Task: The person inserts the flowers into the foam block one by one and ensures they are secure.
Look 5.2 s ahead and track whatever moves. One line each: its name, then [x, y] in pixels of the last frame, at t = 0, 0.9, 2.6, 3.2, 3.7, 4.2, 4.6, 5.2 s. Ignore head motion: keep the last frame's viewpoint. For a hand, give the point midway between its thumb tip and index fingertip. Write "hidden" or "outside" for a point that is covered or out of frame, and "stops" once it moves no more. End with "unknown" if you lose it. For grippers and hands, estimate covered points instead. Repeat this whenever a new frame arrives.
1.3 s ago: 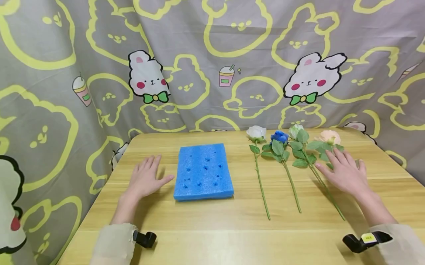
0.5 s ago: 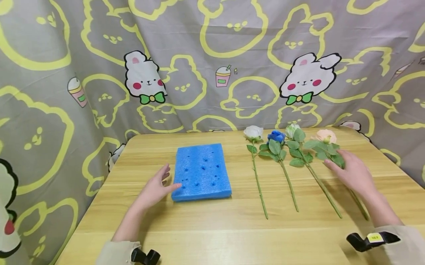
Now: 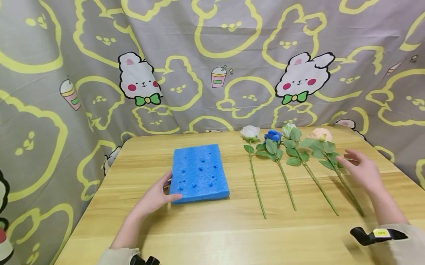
peach rose with leafy stem: [331, 161] [331, 161] hidden [328, 133] [323, 124] [307, 119] [287, 116] [254, 114]
right hand: [345, 154] [348, 173] unknown

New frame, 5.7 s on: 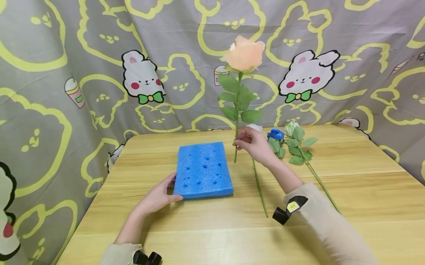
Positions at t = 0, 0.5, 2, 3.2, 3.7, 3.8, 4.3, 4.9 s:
peach rose with leafy stem: [238, 103] [215, 104] [187, 108] [187, 111] [192, 114] [191, 115] [186, 116] [186, 116]
right hand: [236, 141] [213, 139] [187, 138] [186, 140] [188, 143] stops

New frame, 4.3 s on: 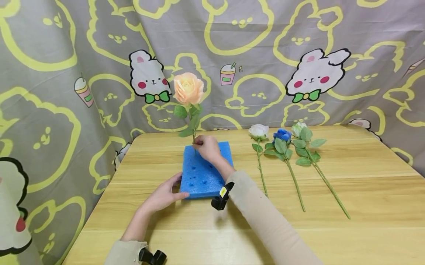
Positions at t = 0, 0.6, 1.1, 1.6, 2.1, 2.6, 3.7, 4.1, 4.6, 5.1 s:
right hand: [192, 145] [192, 144] [194, 145] [199, 146] [216, 142] [243, 148] [316, 161] [331, 166] [338, 171] [333, 179]

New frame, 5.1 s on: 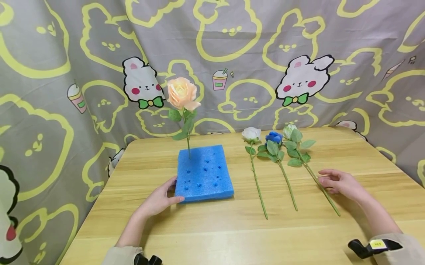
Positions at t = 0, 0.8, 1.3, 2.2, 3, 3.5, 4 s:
pale green rose with leafy stem: [305, 163] [303, 164] [302, 164] [306, 150] [299, 137] [293, 136] [287, 127]
right hand: [322, 178] [319, 182] [318, 184] [316, 178] [303, 172] [297, 171] [289, 164]

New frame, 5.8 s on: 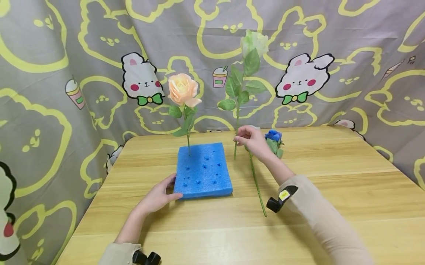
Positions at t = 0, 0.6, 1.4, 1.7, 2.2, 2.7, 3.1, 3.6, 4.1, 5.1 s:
pale green rose with leafy stem: [240, 96] [225, 93] [213, 96] [214, 96] [212, 97] [211, 99] [210, 102] [211, 102] [212, 105] [213, 106]
right hand: [236, 136] [223, 132] [214, 133] [214, 133] [213, 132] [213, 136] [212, 138] [212, 138] [213, 141] [214, 143]

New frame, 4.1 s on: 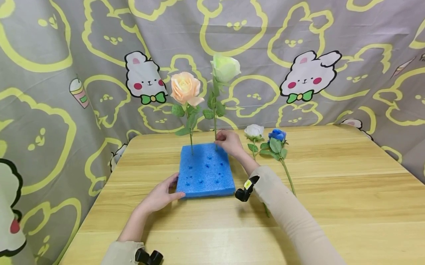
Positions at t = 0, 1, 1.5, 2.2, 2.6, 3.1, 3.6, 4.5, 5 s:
right hand: [215, 141] [217, 143] [223, 143] [242, 145] [256, 147] [280, 146] [297, 149] [295, 166] [290, 168]

